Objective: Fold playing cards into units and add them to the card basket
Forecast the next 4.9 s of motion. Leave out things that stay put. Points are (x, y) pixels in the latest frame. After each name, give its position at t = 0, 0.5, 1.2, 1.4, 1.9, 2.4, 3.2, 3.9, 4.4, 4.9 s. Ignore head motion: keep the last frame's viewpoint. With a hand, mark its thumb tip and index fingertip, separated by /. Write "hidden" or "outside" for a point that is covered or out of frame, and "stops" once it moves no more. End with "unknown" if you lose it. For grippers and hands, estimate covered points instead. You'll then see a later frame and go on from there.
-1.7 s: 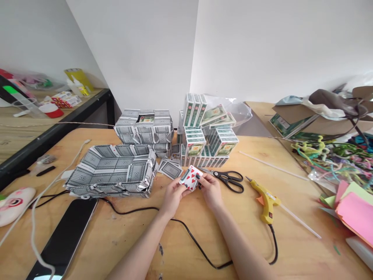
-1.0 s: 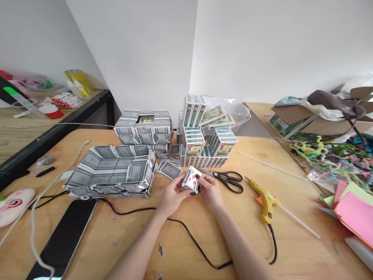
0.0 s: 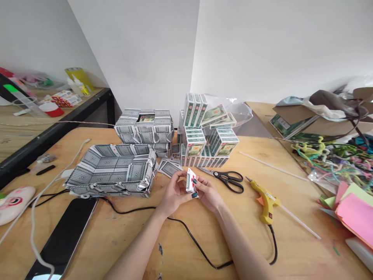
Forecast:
folded playing card unit with red hearts: (191, 182) (193, 178) (189, 176) (189, 176) (185, 182) (187, 186) (188, 188) (185, 193) (184, 196) (183, 192)
left hand: (195, 196)/(189, 176) (189, 184)/(191, 185) (185, 181)/(183, 185) (186, 181)/(182, 185) (181, 178)/(181, 177) (181, 182)/(183, 180) (181, 186)/(183, 182) (179, 186)/(182, 186) (183, 186)/(183, 187) (184, 182)/(184, 182)
right hand: (195, 182)/(193, 183) (196, 178)/(200, 182) (195, 179)/(196, 182) (196, 178)/(193, 181) (190, 181)/(188, 185) (193, 185)/(190, 181) (195, 186)/(191, 183) (192, 188)/(191, 187) (190, 184)/(187, 191) (187, 187)/(188, 191)

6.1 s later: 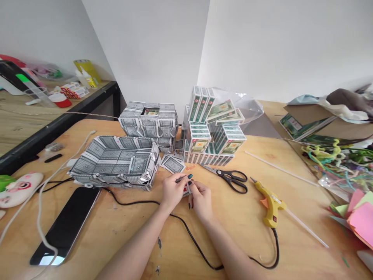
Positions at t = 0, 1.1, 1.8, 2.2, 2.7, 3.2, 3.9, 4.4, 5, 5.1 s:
folded playing card unit with red hearts: (186, 189) (194, 179) (194, 179) (195, 178) (194, 179) (194, 178) (193, 177) (192, 179) stops
right hand: (190, 182)/(189, 192) (199, 179)/(197, 179) (197, 181)/(196, 177) (197, 182)/(196, 177) (196, 183)/(194, 177) (200, 180)/(196, 176) (198, 180)/(197, 173) (198, 180)/(196, 175) stops

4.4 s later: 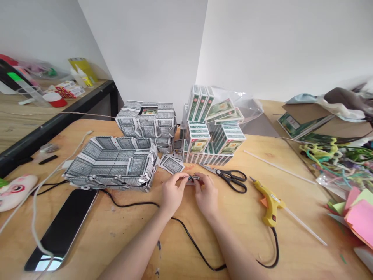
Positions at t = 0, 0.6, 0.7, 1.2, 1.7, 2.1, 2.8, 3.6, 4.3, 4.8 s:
folded playing card unit with red hearts: (192, 180) (190, 180) (190, 180) (191, 180) (190, 180) (190, 180) (192, 180) (189, 181) (187, 182) (185, 185)
left hand: (187, 179)/(188, 177) (184, 177)/(186, 175) (185, 178)/(186, 176) (184, 178)/(186, 175) (185, 180)/(187, 169) (183, 183)/(189, 173) (186, 181)/(190, 176) (185, 177)/(187, 173) (185, 179)/(186, 178) (184, 178)/(186, 176)
right hand: (198, 181)/(195, 175) (196, 182)/(193, 175) (196, 181)/(193, 176) (196, 183)/(193, 177) (197, 179)/(194, 178) (199, 178)/(196, 178) (199, 179)/(196, 178) (195, 178)/(193, 175) (192, 182)/(186, 186) (187, 195)/(186, 187)

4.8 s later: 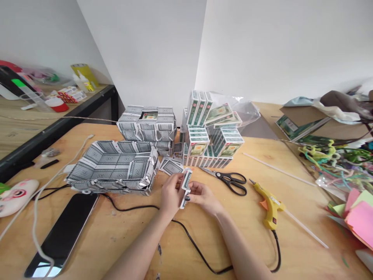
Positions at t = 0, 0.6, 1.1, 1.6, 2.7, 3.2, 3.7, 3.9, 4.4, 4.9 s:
folded playing card unit with red hearts: (185, 188) (190, 181) (199, 178) (196, 185) (195, 181) (196, 182) stops
left hand: (184, 181)/(186, 179) (176, 177)/(173, 169) (190, 186)/(190, 180) (198, 198)/(200, 185) (187, 187)/(195, 172) (191, 188)/(195, 172) (193, 189)/(195, 173) (192, 189)/(194, 173) (194, 190)/(194, 174) (199, 194)/(196, 175)
right hand: (187, 198)/(186, 190) (202, 182)/(189, 186) (209, 176)/(201, 172) (200, 179)/(196, 172) (197, 179)/(195, 171) (199, 178)/(196, 171) (198, 179)/(196, 172) (197, 180)/(194, 174) (196, 181)/(193, 179) (196, 183)/(198, 177)

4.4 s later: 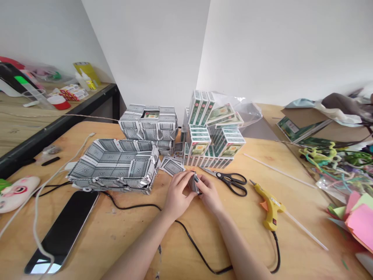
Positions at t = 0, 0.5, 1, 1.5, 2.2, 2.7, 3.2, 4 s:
folded playing card unit with red hearts: (195, 184) (196, 184) (195, 179) (196, 178) (197, 179) (190, 175) (192, 178) (192, 181)
left hand: (194, 190)/(195, 174) (199, 193)/(197, 175) (190, 179)/(190, 171) (193, 186)/(189, 167) (196, 190)/(194, 173) (190, 186)/(189, 168) (189, 186)/(190, 170) (190, 188)/(192, 172)
right hand: (196, 180)/(194, 178) (197, 183)/(199, 176) (193, 188)/(200, 175) (201, 183)/(202, 166) (203, 184)/(206, 163) (199, 182)/(195, 170) (199, 179)/(194, 177) (199, 179)/(194, 181)

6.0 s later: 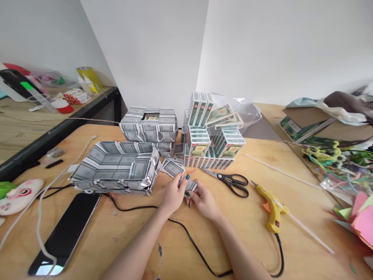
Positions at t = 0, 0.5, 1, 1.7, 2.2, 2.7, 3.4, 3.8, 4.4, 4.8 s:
left hand: (187, 179)/(185, 186) (186, 178)/(182, 188) (186, 180)/(186, 183) (190, 184)/(185, 193) (188, 182)/(184, 191) (190, 182)/(186, 195) unknown
right hand: (188, 192)/(190, 192) (185, 195)/(188, 192) (188, 189)/(191, 186) (197, 180)/(196, 183) (194, 184)/(192, 191) (201, 180)/(198, 188) (196, 179)/(193, 187) (194, 181)/(192, 188) (194, 181)/(197, 193) (195, 180)/(195, 191)

